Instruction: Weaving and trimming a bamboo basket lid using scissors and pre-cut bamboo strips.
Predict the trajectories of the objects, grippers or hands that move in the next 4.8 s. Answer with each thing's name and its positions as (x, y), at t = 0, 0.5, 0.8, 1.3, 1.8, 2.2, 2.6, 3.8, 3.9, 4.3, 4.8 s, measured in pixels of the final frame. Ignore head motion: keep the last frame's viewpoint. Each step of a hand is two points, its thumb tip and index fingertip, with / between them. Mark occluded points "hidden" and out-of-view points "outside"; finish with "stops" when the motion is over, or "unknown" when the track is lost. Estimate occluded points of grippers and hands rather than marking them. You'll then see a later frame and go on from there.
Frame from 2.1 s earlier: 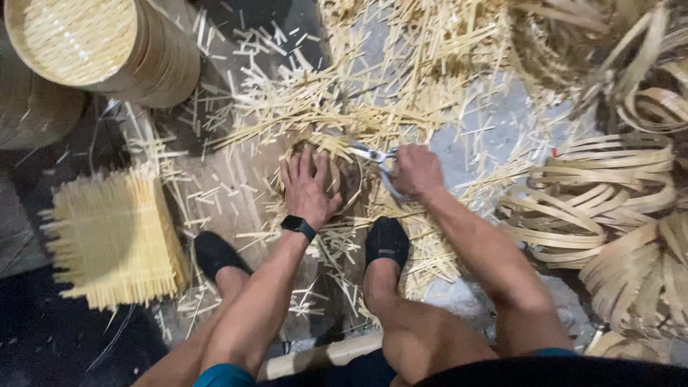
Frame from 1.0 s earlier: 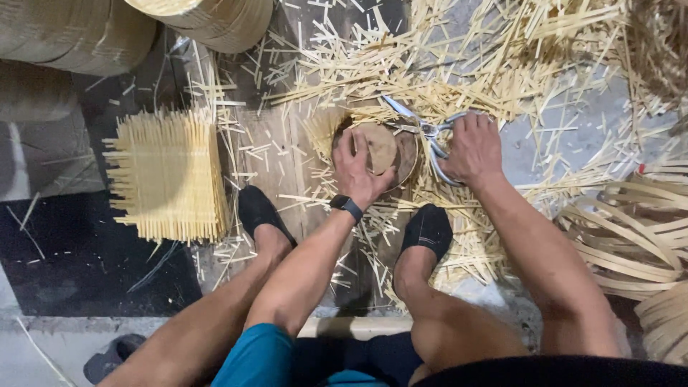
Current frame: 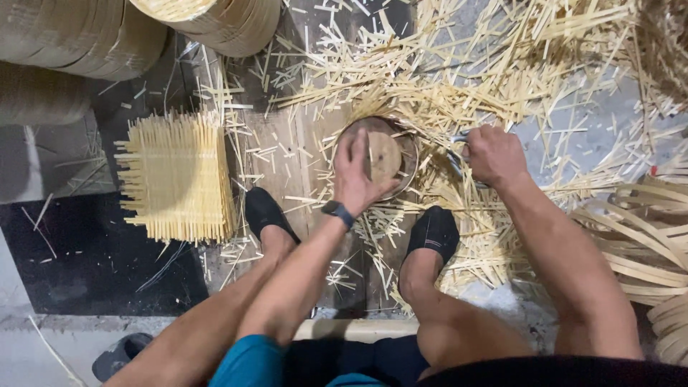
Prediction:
large gray-handled scissors: (456, 148) (444, 133) (469, 154) (438, 149) (505, 121) stops
round wooden mold with knob: (377, 157) (378, 161) (378, 158) (380, 164) (380, 162) (383, 169) (391, 175) (387, 135) (387, 158) (400, 158) (508, 152)
round woven bamboo lid: (377, 156) (379, 161) (379, 158) (380, 164) (379, 162) (380, 167) (387, 172) (387, 135) (386, 157) (391, 141) (359, 153)
left hand: (399, 186)/(370, 131) (399, 185)/(388, 132) (402, 180)/(378, 133) (400, 184)/(394, 136) (381, 144)/(364, 114) (384, 136)/(377, 132) (402, 127)/(397, 127) (361, 164)/(365, 167) (352, 171)/(355, 171) (370, 155)/(372, 145) (329, 126)/(322, 119)
right hand: (465, 148)/(478, 144) (448, 152)/(476, 132) (472, 171)/(495, 155) (452, 165)/(474, 147) (495, 151)/(541, 136) (487, 129)/(485, 125) (422, 160)/(425, 161) (415, 176)/(416, 180) (421, 178)/(431, 174) (387, 170)/(421, 153) (496, 152)/(537, 132)

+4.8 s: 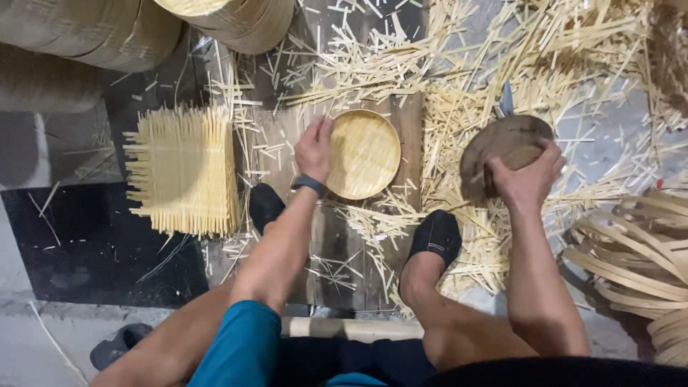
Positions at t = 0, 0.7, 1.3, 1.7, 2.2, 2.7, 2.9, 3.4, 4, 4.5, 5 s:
round wooden mold with knob: (507, 157) (499, 177) (480, 172) (372, 160) (372, 160) hidden hidden hidden hidden hidden hidden
round woven bamboo lid: (360, 154) outside outside outside outside outside outside outside outside hidden hidden
woven bamboo mat: (181, 170) (181, 170) (181, 170) (181, 170) (167, 168) (370, 166) (375, 164) (368, 168) (373, 160) (364, 187) (364, 187)
thin bamboo hoop: hidden hidden hidden hidden hidden hidden hidden hidden (610, 127) (447, 167) (425, 179)
small bunch of bamboo hoops: hidden hidden hidden hidden hidden hidden hidden hidden (613, 127) (561, 203) (561, 203)
left hand: (331, 125)/(324, 119) (193, 21)/outside (241, 57)/(213, 26) (319, 147)/(319, 139) (187, 173)/(188, 170) (371, 225)/(383, 206) (336, 172)/(325, 159) (334, 173)/(326, 161) (339, 167)/(328, 160) (370, 140)/(395, 137) (361, 151)/(374, 164)
right hand: (495, 157)/(537, 139) (478, 183)/(527, 162) (476, 175)/(506, 158) (411, 154)/(411, 174) (423, 164)/(415, 179) (412, 173)/(417, 162) (412, 172)/(417, 160) (653, 127)/outside (560, 169)/(563, 165) (555, 195)/(528, 194) (510, 143)/(490, 161)

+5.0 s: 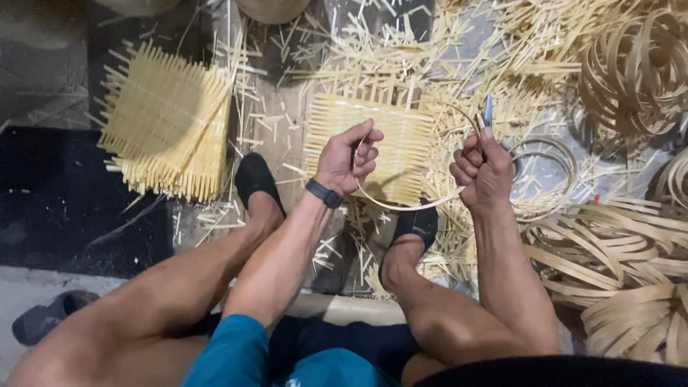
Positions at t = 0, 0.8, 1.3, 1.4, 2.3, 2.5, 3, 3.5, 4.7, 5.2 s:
woven bamboo mat: (369, 145) (369, 145) (369, 145) (369, 145) (369, 145) (369, 145) (369, 145) (355, 167) (363, 214) (370, 141)
thin bamboo hoop: (417, 154) (434, 216) (403, 111) (399, 136) (359, 160) (361, 159) (363, 162) (360, 174) (363, 225) (369, 149)
left hand: (364, 120)/(374, 135) (430, 112)/(414, 168) (324, 103)/(343, 114) (318, 104)/(341, 114) (319, 150)/(316, 141) (322, 152)/(317, 146) (323, 158)/(316, 152) (342, 140)/(335, 129) (355, 139)/(352, 138) (352, 132)/(350, 133)
right hand: (489, 130)/(472, 144) (420, 175)/(426, 171) (491, 108)/(458, 130) (484, 122)/(462, 142) (399, 157)/(404, 153) (400, 156)/(405, 153) (403, 155)/(408, 153) (356, 185)/(374, 147) (382, 172)/(382, 157) (385, 135)/(391, 132)

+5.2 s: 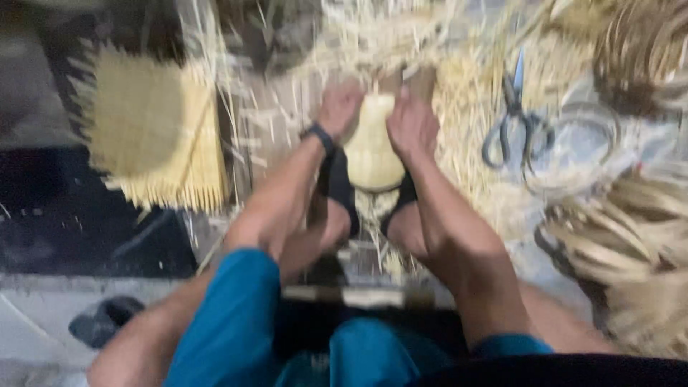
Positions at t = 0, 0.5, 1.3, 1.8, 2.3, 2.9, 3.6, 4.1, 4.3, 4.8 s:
large gray-handled scissors: (514, 110) (514, 110) (488, 163) (431, 151) (438, 141) (453, 149) (444, 144) (434, 140) stops
round wooden mold with knob: hidden (381, 164) (387, 150) (378, 155) (375, 153) (378, 155) (380, 157) (377, 152) (377, 152) (376, 158)
woven bamboo mat: (375, 142) (396, 171) (395, 153) (382, 162) (382, 160) stops
left hand: (356, 125)/(354, 125) (376, 141)/(374, 117) (403, 171)/(396, 120) (395, 177)/(368, 124) (379, 181)/(380, 121) (402, 171)/(361, 125) (390, 190)/(402, 140) (395, 176)/(356, 128) (385, 181)/(366, 124) (392, 183)/(384, 129)
right hand: (392, 132)/(399, 126) (563, 157)/(572, 159) (480, 181)/(489, 181) (435, 170)/(461, 156) (447, 155)/(464, 146) (449, 162)/(480, 160) (449, 160)/(472, 152) (439, 157)/(470, 147) (444, 161)/(470, 158) (437, 156)/(460, 146)

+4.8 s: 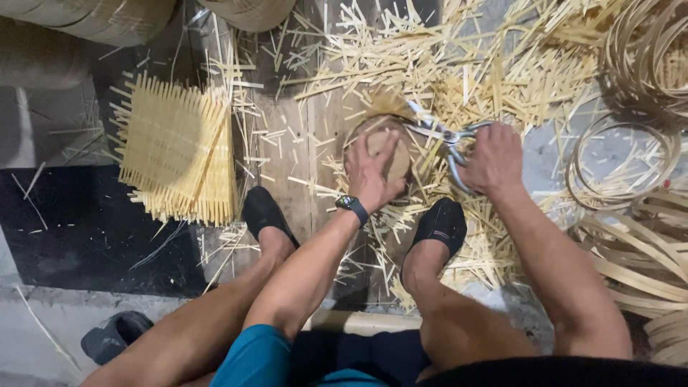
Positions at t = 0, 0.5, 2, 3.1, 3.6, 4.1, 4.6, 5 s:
large gray-handled scissors: (449, 137) (446, 135) (513, 120) stops
round wooden mold with knob: (385, 156) (386, 154) (390, 172) (394, 162) (410, 153) (464, 171) (502, 168) (498, 177)
woven bamboo mat: (385, 153) (386, 154) (391, 168) (392, 163) (393, 142) (373, 162) (354, 138) outside
thin bamboo hoop: hidden hidden (391, 168) (392, 163) (393, 142) (373, 162) (354, 138) outside
left hand: (402, 181)/(392, 126) (398, 184)/(398, 124) (410, 136)/(404, 131) (367, 183)/(375, 184) (388, 175)/(376, 158) (339, 133)/(341, 133) (383, 184)/(384, 157) (224, 2)/outside
right hand: (452, 153)/(477, 142) (459, 148)/(481, 130) (422, 161)/(425, 160) (419, 186)/(418, 192) (400, 183)/(436, 147) (509, 160)/(478, 140) (479, 173)/(541, 146) (477, 183)/(536, 154)

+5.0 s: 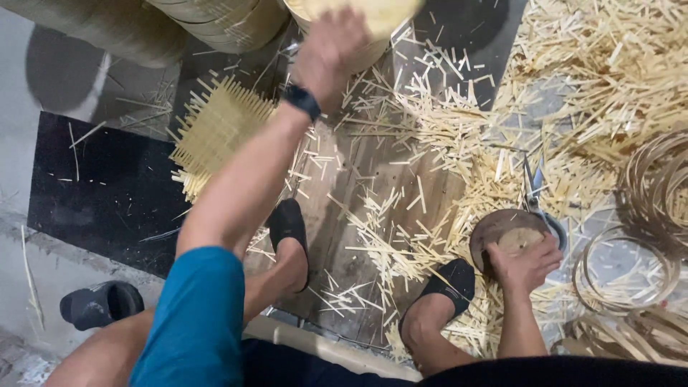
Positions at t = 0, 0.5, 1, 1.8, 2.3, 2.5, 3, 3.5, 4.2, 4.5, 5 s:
round wooden mold with knob: (513, 242) (511, 242) (483, 220) (410, 200) hidden hidden hidden hidden hidden hidden hidden
woven bamboo mat: (360, 11) outside outside hidden hidden hidden hidden hidden hidden hidden hidden
woven bamboo mat: (220, 129) (220, 129) (220, 129) (226, 130) (409, 197) (411, 194) (417, 194) stops
thin bamboo hoop: (360, 11) outside outside hidden hidden hidden hidden hidden hidden hidden hidden
thin bamboo hoop: hidden hidden hidden hidden hidden hidden (640, 260) (537, 200) (464, 218) (467, 208) (471, 207)
left hand: (339, 36)/(365, 22) (324, 24)/(340, 7) (397, 138)/(384, 104) (237, 146)/(232, 128) (384, 237)/(391, 224) (369, 191)/(366, 180) (358, 175)/(328, 151) (451, 154)/(476, 159) (401, 165)/(422, 191) (384, 173)/(383, 207) (438, 234)/(424, 217)
right hand: (491, 243)/(550, 231) (492, 243)/(551, 232) (506, 228)/(506, 210) (466, 216)/(459, 215) (441, 208)/(446, 202) (443, 207)/(451, 208) (600, 264)/(629, 262) (609, 254)/(596, 248) (573, 207)/(552, 221) (564, 210)/(535, 217) (555, 204)/(525, 200)

